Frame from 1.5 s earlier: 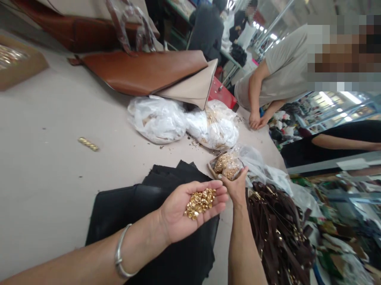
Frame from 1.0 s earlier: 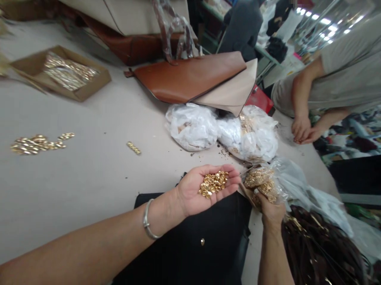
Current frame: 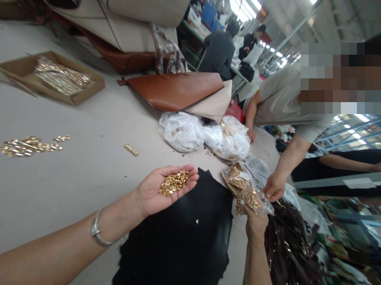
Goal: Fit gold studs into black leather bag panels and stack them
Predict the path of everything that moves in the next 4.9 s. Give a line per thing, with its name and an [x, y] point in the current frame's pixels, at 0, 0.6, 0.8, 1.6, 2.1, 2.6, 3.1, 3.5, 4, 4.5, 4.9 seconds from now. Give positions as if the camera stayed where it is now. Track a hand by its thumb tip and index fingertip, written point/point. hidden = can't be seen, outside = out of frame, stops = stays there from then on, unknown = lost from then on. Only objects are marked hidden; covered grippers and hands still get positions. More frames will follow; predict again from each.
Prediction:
handful of gold studs: [174, 183] [164, 181] [144, 166] [75, 160] [94, 170] [99, 172] [81, 167] [82, 165] [90, 168] [90, 170] [82, 172]
small clear bag of gold studs: [251, 201] [205, 218] [170, 212] [137, 210] [116, 210] [94, 217] [89, 217] [87, 219] [78, 221] [82, 220] [84, 220]
left hand: [182, 172]/[191, 165] [172, 165]/[185, 157] [153, 150]/[169, 141] [90, 143]/[97, 134] [103, 152]/[108, 144] [107, 154]/[113, 145] [92, 147]/[100, 137] [93, 145]/[102, 138] [102, 148]/[110, 143] [101, 144]/[110, 146] [94, 145]/[106, 150]
right hand: [244, 202]/[253, 194] [192, 217]/[206, 200] [156, 210]/[173, 194] unknown

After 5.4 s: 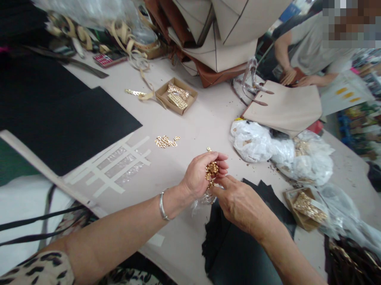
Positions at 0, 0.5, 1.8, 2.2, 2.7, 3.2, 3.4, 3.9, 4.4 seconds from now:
handful of gold studs: [211, 171] [211, 171] [210, 182] [211, 183] hidden hidden hidden hidden hidden
small clear bag of gold studs: [205, 199] [205, 198] [205, 198] [205, 198] [206, 200] [206, 201] [206, 201] [204, 195] [203, 189]
left hand: [218, 154]/[225, 158] [217, 151]/[226, 159] [221, 159]/[235, 165] [218, 157]/[236, 160] [220, 157]/[237, 160] [224, 174]/[229, 148] [220, 158]/[227, 149] [210, 153]/[225, 154] [193, 180]/[201, 159]

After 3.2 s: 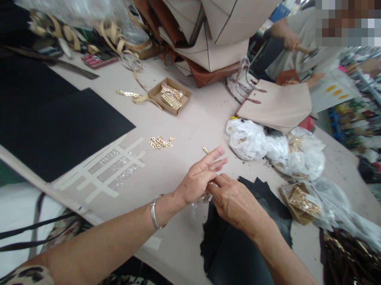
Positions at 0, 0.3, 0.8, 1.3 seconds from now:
small clear bag of gold studs: [202, 201] [203, 201] [201, 195] [199, 190]
left hand: [219, 174]/[223, 148] [215, 157]/[221, 148] [204, 153]/[219, 153] [189, 181]/[197, 159]

